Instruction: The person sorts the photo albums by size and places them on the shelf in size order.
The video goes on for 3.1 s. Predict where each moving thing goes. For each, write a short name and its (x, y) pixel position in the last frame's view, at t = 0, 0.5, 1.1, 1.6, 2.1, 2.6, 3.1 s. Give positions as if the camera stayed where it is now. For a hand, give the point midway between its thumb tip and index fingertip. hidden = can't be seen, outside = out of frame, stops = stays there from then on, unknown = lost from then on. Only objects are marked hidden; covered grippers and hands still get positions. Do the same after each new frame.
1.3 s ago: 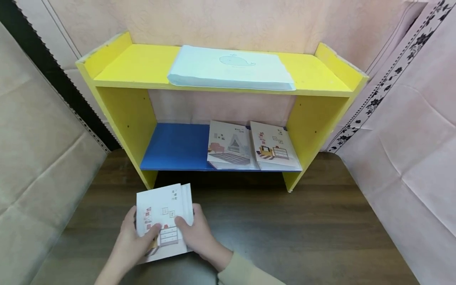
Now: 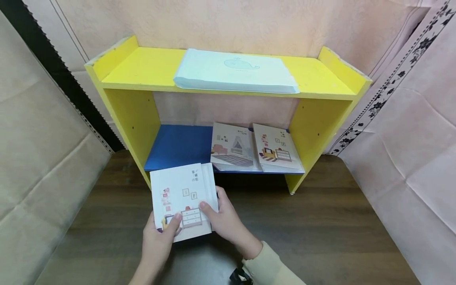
stack of white illustrated photo albums: (183, 202) (179, 192) (184, 185) (183, 182) (185, 175) (185, 168) (184, 158)
left hand: (174, 209) (167, 199) (168, 204) (165, 201) (164, 194) (164, 186) (164, 175)
right hand: (202, 195) (199, 204) (203, 198) (201, 199) (203, 194) (203, 190) (200, 180)

